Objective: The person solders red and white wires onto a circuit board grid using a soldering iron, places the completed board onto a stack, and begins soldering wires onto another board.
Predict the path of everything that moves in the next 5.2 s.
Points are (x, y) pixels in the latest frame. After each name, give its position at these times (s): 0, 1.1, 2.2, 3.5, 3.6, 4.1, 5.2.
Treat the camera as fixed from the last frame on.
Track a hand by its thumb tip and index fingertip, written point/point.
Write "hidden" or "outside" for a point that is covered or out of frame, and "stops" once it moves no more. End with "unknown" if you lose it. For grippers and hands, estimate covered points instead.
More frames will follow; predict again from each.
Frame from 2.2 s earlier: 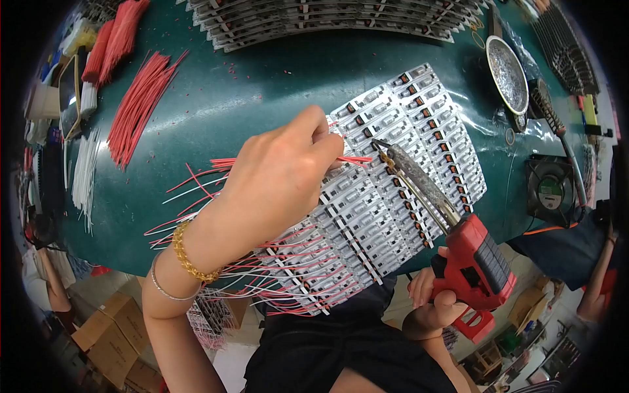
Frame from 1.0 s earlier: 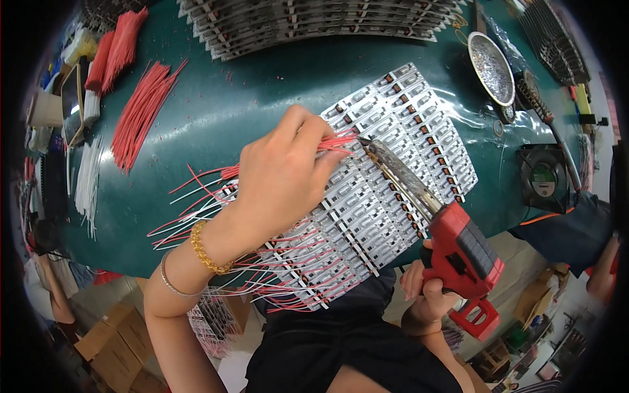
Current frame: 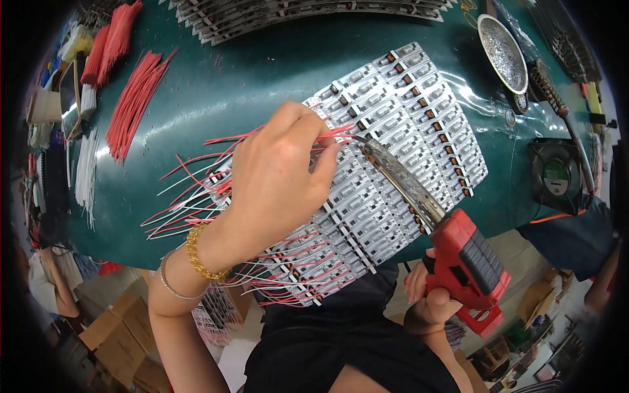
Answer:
red soldering gun: (452, 234) (465, 244) (467, 247) (462, 258) (462, 257) (466, 254) (466, 269)
small bunch of red wires: (285, 157) (287, 161) (292, 168) (300, 178) (299, 179) (302, 180) (310, 193)
left hand: (326, 148)/(317, 142) (322, 149)/(323, 142) (333, 163)/(330, 156) (347, 168)/(337, 163) (348, 167)/(339, 163) (351, 164)/(343, 163) (350, 178)/(345, 177)
right hand: (437, 302)/(427, 242) (444, 309)/(436, 246) (451, 316)/(436, 254) (438, 318)/(434, 267) (440, 318)/(433, 267) (445, 315)/(436, 258) (438, 325)/(438, 273)

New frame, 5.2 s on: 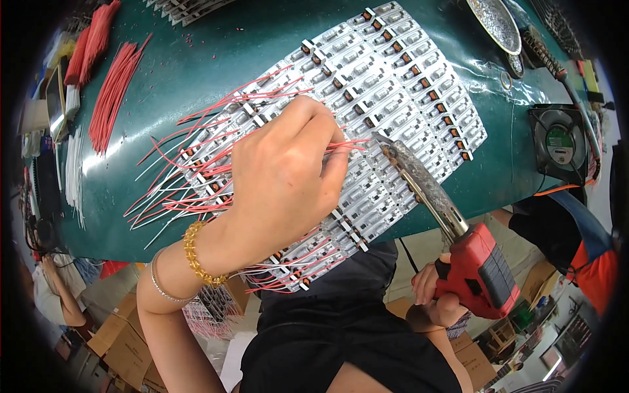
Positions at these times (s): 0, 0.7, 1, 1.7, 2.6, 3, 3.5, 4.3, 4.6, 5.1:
red soldering gun: (472, 246) (478, 246) (480, 252) (460, 255) (462, 260) (468, 267) (494, 250) (492, 246) (492, 261) (464, 275)
small bunch of red wires: (290, 165) (279, 154) (278, 168) (295, 186) (298, 196) (298, 196) hidden hidden hidden hidden
small bunch of red wires: hidden hidden hidden hidden hidden hidden hidden (113, 82) (225, 198) (315, 214)
left hand: (333, 147)/(327, 144) (338, 131)/(325, 133) (332, 154)/(324, 158) (350, 154)/(345, 158) (354, 173)/(350, 175) (353, 171)/(351, 175) (308, 144)/(307, 132) (115, 70)/(109, 74) (248, 172)/(241, 170) (341, 200)/(332, 205)
right hand: (443, 310)/(440, 251) (454, 308)/(445, 246) (462, 313)/(447, 249) (420, 309)/(434, 262) (448, 314)/(429, 286) (427, 316)/(440, 267) (475, 296)/(469, 245) (472, 286)/(467, 245) (471, 305)/(462, 253) (439, 311)/(434, 305)

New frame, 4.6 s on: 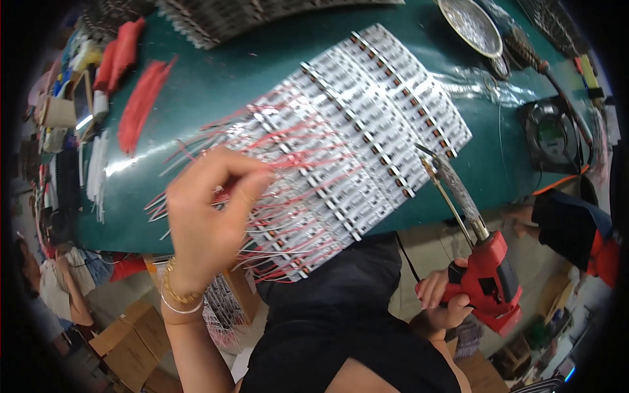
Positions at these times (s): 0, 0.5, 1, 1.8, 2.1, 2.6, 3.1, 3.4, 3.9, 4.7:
red soldering gun: (486, 254) (462, 273) (471, 277) (465, 284) (459, 288) (405, 275) (414, 247) (415, 243) (416, 243) (469, 290)
small bunch of red wires: (236, 187) (311, 207) (311, 206) (327, 216) (328, 217) (300, 204) (309, 191) (314, 183) (323, 170) (325, 213)
left hand: (256, 167)/(250, 165) (335, 196)/(326, 199) (333, 196)/(324, 199) (344, 205)/(340, 208) (345, 205)/(342, 208) (312, 197)/(308, 199) (334, 184)/(315, 180) (334, 185)/(317, 183) (328, 183)/(311, 182) (347, 201)/(341, 202)
right hand: (467, 299)/(457, 251) (436, 310)/(432, 304) (446, 308)/(429, 314) (451, 310)/(432, 318) (430, 314)/(428, 320) (398, 314)/(421, 276) (392, 294)/(419, 268) (391, 292)/(418, 265) (392, 296)/(420, 261) (458, 334)/(442, 278)

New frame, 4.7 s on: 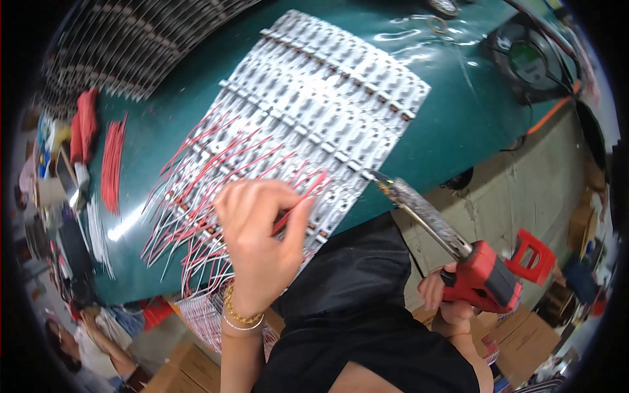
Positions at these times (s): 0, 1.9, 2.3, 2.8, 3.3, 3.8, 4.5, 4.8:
red soldering gun: (476, 263) (456, 266) (472, 260) (461, 272) (470, 273) (477, 271) (469, 280) (473, 271)
small bunch of red wires: (281, 222) (286, 221) (281, 243) (303, 233) (303, 237) (306, 233) (319, 238) (320, 230)
left hand: (303, 202)/(294, 207) (305, 206)/(294, 209) (298, 229)/(286, 227) (322, 212)/(314, 222) (320, 212)/(314, 222) (325, 216)/(317, 222) (334, 220)/(327, 226) (334, 215)/(328, 218)
right hand: (471, 318)/(442, 255) (440, 312)/(428, 306) (459, 312)/(440, 252) (439, 295)/(434, 305) (429, 301)/(430, 299) (456, 322)/(442, 303) (446, 309)/(438, 306) (459, 318)/(437, 302)

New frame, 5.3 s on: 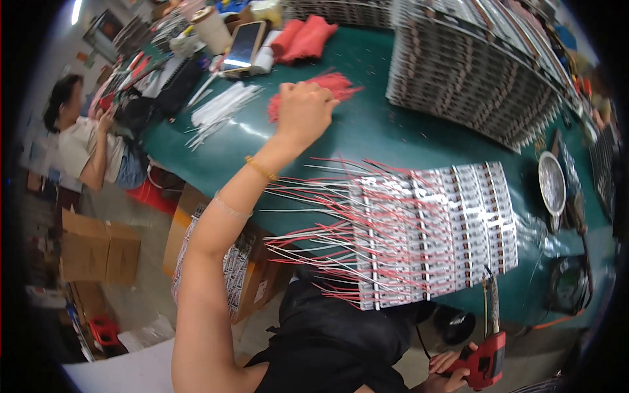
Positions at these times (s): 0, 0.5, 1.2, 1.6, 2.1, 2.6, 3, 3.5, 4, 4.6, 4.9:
red soldering gun: (489, 352) (512, 329) (504, 338) (501, 338) (502, 343) (506, 338) (575, 316) (561, 271) (508, 247) (495, 254) (501, 263)
small bunch of white wires: hidden (228, 102) (227, 105) (225, 92) (249, 108) (235, 100) (263, 139) (400, 161) stops
left hand: (340, 104)/(330, 101) (224, 123)/(229, 108) (231, 112)/(234, 110) (236, 83)/(231, 89) (255, 110)/(254, 107) (247, 100)/(245, 111) (266, 124)/(276, 125) (423, 167)/(414, 169) (425, 169)/(415, 171) (423, 172)/(414, 172) (422, 175)/(413, 175)
right hand: (462, 371)/(470, 337) (468, 330)/(471, 296) (474, 340)/(478, 306) (475, 347)/(478, 315) (481, 355)/(485, 325) (485, 359)/(492, 330) (556, 309)/(559, 300) (541, 299)/(544, 272) (495, 282)/(489, 264) (481, 279)/(477, 270) (482, 291)/(480, 276)

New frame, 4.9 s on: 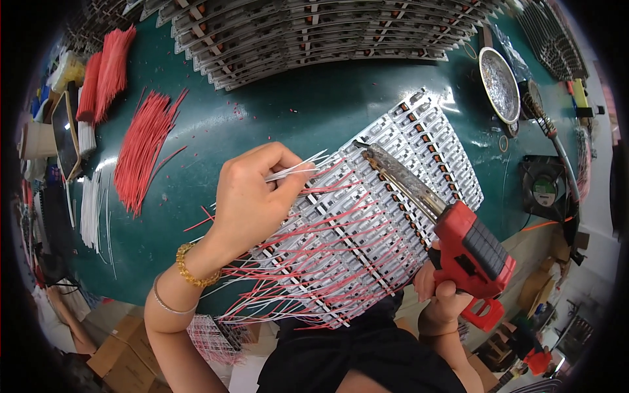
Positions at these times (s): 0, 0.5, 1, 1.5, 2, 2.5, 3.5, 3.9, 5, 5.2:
red soldering gun: (456, 227) (453, 240) (451, 240) (467, 243) (457, 253) (458, 254) (446, 261) (458, 261) (460, 266) (464, 266)
small bunch of white wires: (269, 178) (282, 189) (282, 188) (265, 179) (302, 195) (304, 196) (310, 210) (312, 210) (322, 213) (321, 213)
left hand: (306, 172)/(295, 175) (313, 180)/(302, 179) (313, 180)/(304, 180) (300, 169)/(296, 159) (332, 187)/(324, 186) (328, 186)/(323, 184) (337, 198)/(333, 202) (337, 198)/(334, 201) (346, 202)/(345, 203) (349, 203)/(344, 202)
right hand: (440, 290)/(435, 236) (428, 289)/(428, 262) (423, 297)/(430, 257) (451, 305)/(441, 251) (432, 314)/(436, 262) (422, 305)/(427, 269) (417, 299)/(419, 276) (446, 317)/(432, 264) (446, 318)/(434, 272) (452, 319)/(435, 268)

